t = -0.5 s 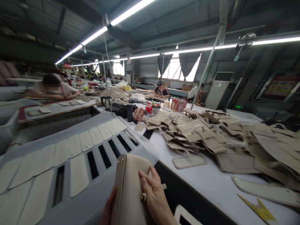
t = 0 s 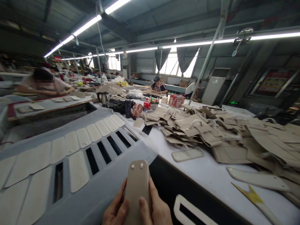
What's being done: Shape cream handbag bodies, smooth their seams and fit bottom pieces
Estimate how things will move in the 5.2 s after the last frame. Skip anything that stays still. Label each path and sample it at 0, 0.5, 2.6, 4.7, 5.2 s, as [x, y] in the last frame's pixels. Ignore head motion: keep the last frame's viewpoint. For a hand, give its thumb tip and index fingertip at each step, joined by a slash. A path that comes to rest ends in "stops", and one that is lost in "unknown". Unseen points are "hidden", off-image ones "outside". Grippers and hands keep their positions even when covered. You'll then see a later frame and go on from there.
left hand: [126, 195]/[126, 181] [134, 202]/[132, 187] [163, 170]/[162, 167] unknown
right hand: [143, 198]/[148, 178] [148, 192]/[143, 200] [172, 143]/[173, 141] unknown

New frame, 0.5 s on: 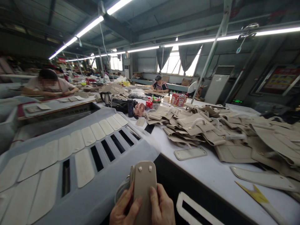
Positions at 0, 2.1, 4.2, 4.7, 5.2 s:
cream handbag body with open bottom: [181, 137] [182, 133] hidden hidden outside
left hand: [137, 197]/[135, 184] [165, 168]/[164, 165] unknown
right hand: [151, 187]/[146, 196] [174, 141]/[175, 139] unknown

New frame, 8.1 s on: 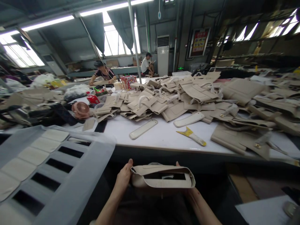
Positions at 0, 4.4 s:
cream handbag body with open bottom: [162, 181] outside
right hand: [176, 163]/[174, 172] [74, 217]/[90, 209]

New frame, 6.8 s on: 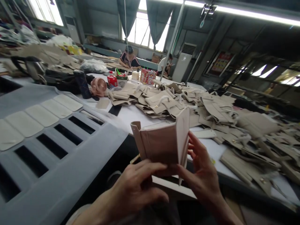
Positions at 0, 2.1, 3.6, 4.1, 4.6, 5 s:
cream handbag body with open bottom: [162, 147] [163, 183] [171, 186] [173, 186] stops
white oblong bottom insert: hidden [166, 175] [174, 183] [174, 185] stops
left hand: [163, 195]/[166, 170] [144, 165]/[150, 161] [143, 166]/[148, 162] [145, 165]/[150, 162] [146, 168]/[149, 164] [147, 165]/[149, 162]
right hand: [174, 162]/[190, 136] [176, 189]/[167, 169] [156, 179]/[151, 169] [158, 179]/[152, 167] stops

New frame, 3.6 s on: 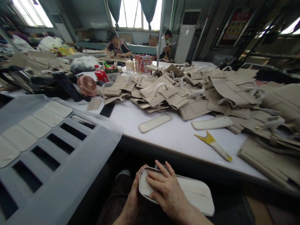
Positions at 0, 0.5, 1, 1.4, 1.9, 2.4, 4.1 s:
cream handbag body with open bottom: [171, 201] [173, 202] [173, 201] [173, 199] [174, 199] [175, 198] [177, 193]
left hand: [136, 174]/[144, 167] [139, 174]/[146, 168] [140, 177]/[145, 170] [141, 174]/[146, 167] [142, 174]/[149, 170] [147, 172]/[151, 170] [211, 217]/[215, 209]
right hand: [150, 195]/[143, 182] [152, 194]/[144, 179] [153, 192]/[145, 177] [154, 192]/[144, 177] [154, 193]/[145, 178] [156, 192]/[146, 175] unknown

